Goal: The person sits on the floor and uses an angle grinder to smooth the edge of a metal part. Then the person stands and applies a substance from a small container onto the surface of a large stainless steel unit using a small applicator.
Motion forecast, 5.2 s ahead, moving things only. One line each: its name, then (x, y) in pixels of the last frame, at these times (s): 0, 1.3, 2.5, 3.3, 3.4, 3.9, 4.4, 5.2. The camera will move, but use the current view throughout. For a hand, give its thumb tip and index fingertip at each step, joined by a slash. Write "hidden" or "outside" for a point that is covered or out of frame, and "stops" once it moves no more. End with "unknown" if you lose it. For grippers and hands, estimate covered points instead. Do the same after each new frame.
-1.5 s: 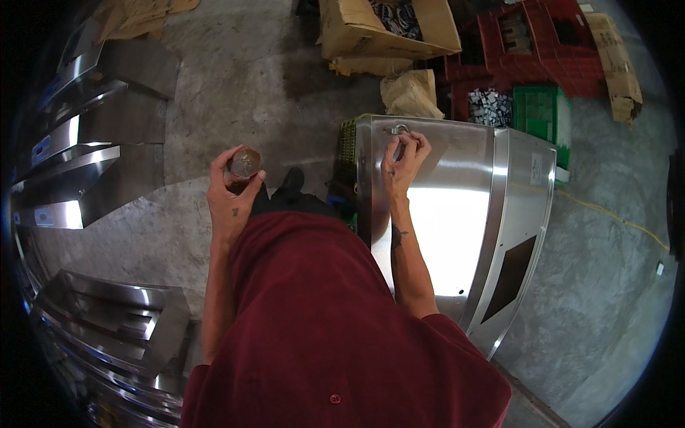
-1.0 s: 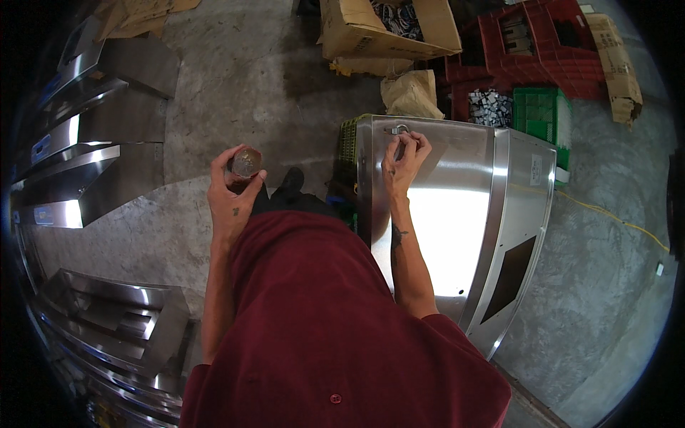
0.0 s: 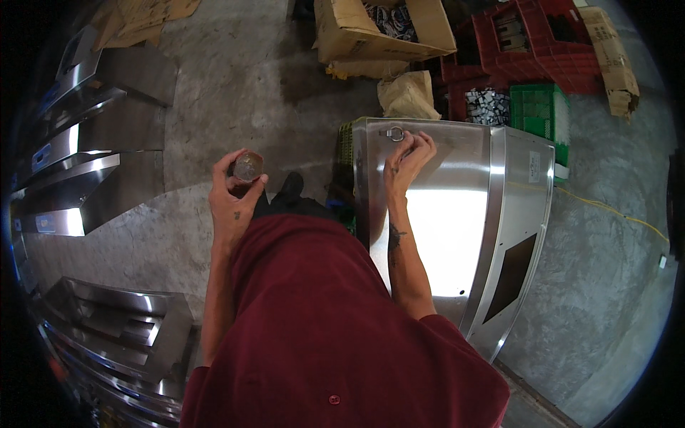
small clear round container: (246, 168) (251, 165) (253, 165) (267, 157) (281, 154) (329, 140) (367, 86) (379, 64)
thin applicator stick: hidden (408, 136) (407, 136) (419, 143) (419, 149) (510, 139) (505, 137) (504, 142)
left hand: (262, 178)/(240, 150) (266, 176)/(246, 148) (268, 176)/(247, 148) (283, 171)/(264, 139) (293, 169)/(277, 134) (336, 158)/(333, 120) (371, 103)/(374, 72) (380, 78)/(387, 53)
right hand: (406, 137)/(413, 136) (412, 140)/(417, 137) (410, 139)/(415, 137) (421, 148)/(424, 146) (425, 152)/(427, 150) (518, 144)/(517, 146) (510, 142)/(509, 144) (508, 147)/(508, 148)

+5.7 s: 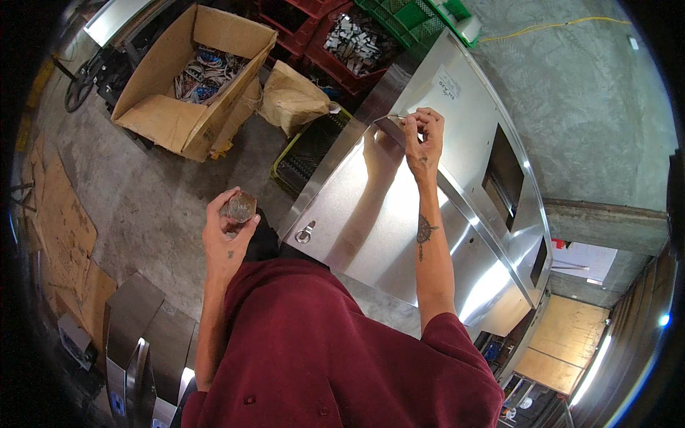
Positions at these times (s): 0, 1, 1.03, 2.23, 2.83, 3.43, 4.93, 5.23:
small clear round container: (239, 209) (243, 215) (243, 215) (251, 208) (257, 211) (329, 203) (317, 224) (315, 222)
thin applicator stick: (398, 117) (397, 120) (397, 120) (395, 117) (408, 113) (374, 198) (397, 107) (395, 107)
left hand: (254, 218)/(232, 191) (257, 224)/(235, 197) (257, 224)/(235, 197) (264, 217)/(244, 189) (272, 220)/(252, 191) (342, 218)/(325, 182) (329, 233)/(310, 205) (327, 234)/(309, 205)
right hand: (407, 119)/(408, 116) (406, 122)/(407, 120) (406, 123)/(407, 120) (403, 121)/(404, 116) (417, 116)/(416, 115) (385, 206)/(392, 195) (406, 109)/(403, 104) (405, 109)/(402, 105)

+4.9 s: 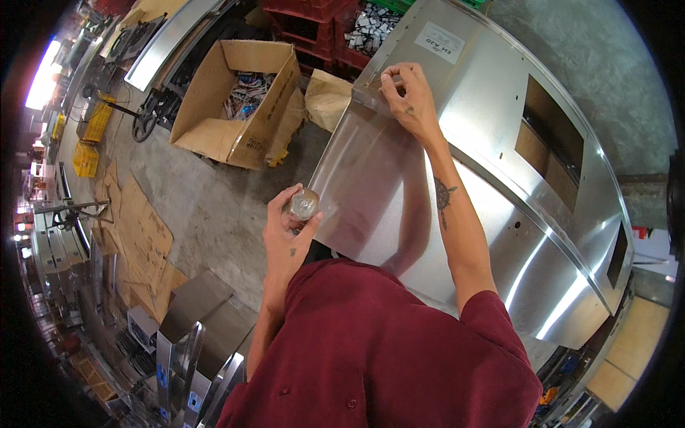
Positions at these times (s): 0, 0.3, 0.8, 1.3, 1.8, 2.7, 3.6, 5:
small clear round container: (303, 205) (302, 205) (302, 206) (305, 207) (311, 196) (325, 177) (322, 181) (319, 198)
left hand: (317, 215)/(294, 188) (317, 216)/(296, 188) (318, 216)/(296, 189) (320, 217)/(299, 190) (327, 208)/(305, 180) (342, 189)/(320, 161) (339, 194)/(316, 166) (338, 211)/(311, 180)
right hand: (384, 77)/(386, 74) (383, 77)/(386, 75) (384, 77)/(386, 74) (395, 72)/(395, 72) (393, 75)/(393, 74) (380, 90)/(382, 85) (395, 78)/(396, 75) (389, 73)/(389, 68)

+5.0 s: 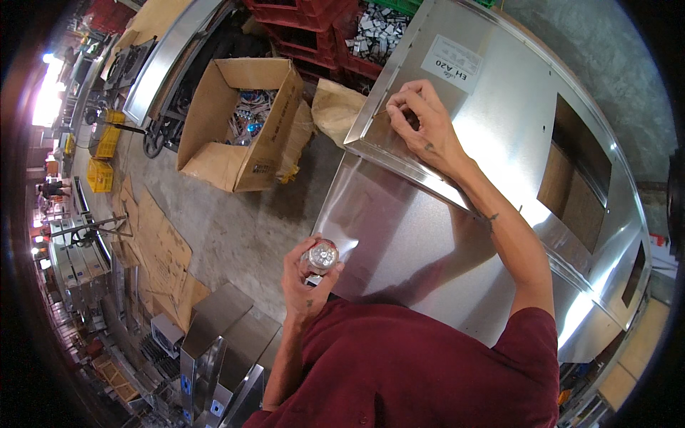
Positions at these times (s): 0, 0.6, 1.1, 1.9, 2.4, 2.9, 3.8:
small clear round container: (320, 258) (320, 257) (323, 224) (319, 232) (306, 253) stops
thin applicator stick: (381, 111) (386, 110) (350, 217) (393, 133) (400, 80) (396, 83) (395, 84)
left hand: (340, 269)/(311, 240) (337, 265)/(310, 239) (340, 236)/(312, 202) (334, 243)/(307, 213) (322, 262)/(296, 235) stops
right hand: (390, 114)/(391, 105) (397, 108)/(400, 104) (369, 223)/(372, 211) (407, 143)/(412, 136) (409, 75)/(416, 77) (404, 77)/(411, 76) (403, 78)/(409, 79)

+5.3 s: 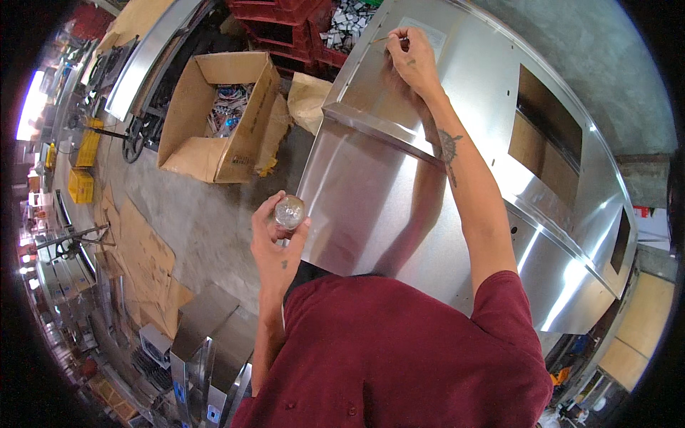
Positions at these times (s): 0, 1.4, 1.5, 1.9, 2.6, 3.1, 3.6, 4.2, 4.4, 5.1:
thin applicator stick: (380, 40) (378, 41) (378, 41) (378, 41) (389, 24) (386, 25) (387, 25) (386, 26) (386, 25) (396, 14)
right hand: (390, 37)/(392, 37) (387, 38)/(388, 36) (387, 38)/(389, 35) (387, 38)/(388, 36) (398, 22)/(401, 21) (394, 23)/(396, 22) (394, 22)/(396, 21) (394, 23)/(396, 22) (394, 24)/(396, 22) (403, 11)/(407, 11)

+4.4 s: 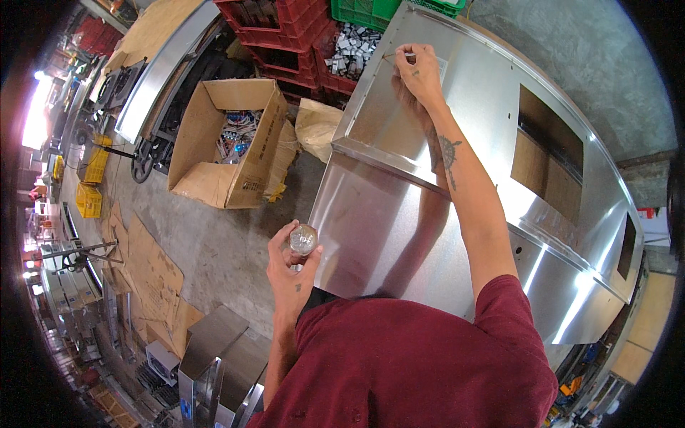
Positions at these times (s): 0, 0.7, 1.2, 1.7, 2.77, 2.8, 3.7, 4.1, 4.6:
small clear round container: (302, 241) (299, 241) (302, 241) (301, 242) (303, 245) (303, 245) (307, 220) (309, 221) (298, 235)
thin applicator stick: (390, 55) (399, 42) (397, 41) (398, 41) (398, 44) (397, 44) (312, 214) (310, 214) (418, 26)
left hand: (317, 248)/(292, 223) (315, 251)/(291, 226) (318, 249)/(293, 225) (318, 250)/(293, 227) (319, 253)/(294, 230) (319, 253)/(294, 230) (321, 231)/(295, 201) (322, 232)/(297, 202) (315, 242)/(288, 216)
right hand: (397, 53)/(399, 51) (406, 39)/(409, 38) (406, 38)/(406, 37) (404, 38)/(407, 36) (404, 42)/(406, 40) (404, 42)/(405, 40) (330, 224)/(322, 210) (328, 225)/(320, 210) (422, 22)/(428, 23)

